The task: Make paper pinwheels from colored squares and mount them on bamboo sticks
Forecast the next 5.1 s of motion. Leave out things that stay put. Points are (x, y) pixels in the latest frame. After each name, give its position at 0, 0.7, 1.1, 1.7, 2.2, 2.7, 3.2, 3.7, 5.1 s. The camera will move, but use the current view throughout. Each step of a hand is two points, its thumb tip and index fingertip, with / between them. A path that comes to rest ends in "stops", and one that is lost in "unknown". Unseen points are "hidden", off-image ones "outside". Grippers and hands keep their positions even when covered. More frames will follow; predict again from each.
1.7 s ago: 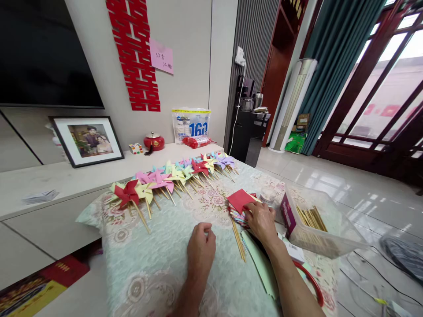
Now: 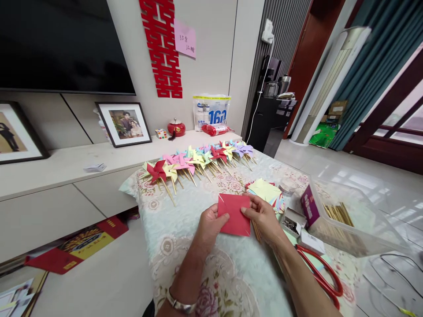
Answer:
red paper square: (234, 215) (234, 208) (228, 213) (222, 230) (222, 237) (223, 237) (221, 238) (219, 239) (227, 229)
left hand: (235, 213)/(233, 204) (230, 209)/(227, 207) (224, 212)/(221, 211) (210, 227)/(216, 222) (210, 227)/(214, 229) (210, 230)/(212, 235) (206, 234)/(212, 236) (200, 225)/(196, 217) (227, 232)/(221, 216)
right hand: (240, 207)/(242, 195) (240, 204)/(238, 197) (240, 203)/(242, 195) (233, 223)/(224, 212) (236, 226)/(228, 228) (242, 229)/(228, 231) (230, 228)/(224, 225) (230, 236)/(228, 235) (226, 222)/(234, 226)

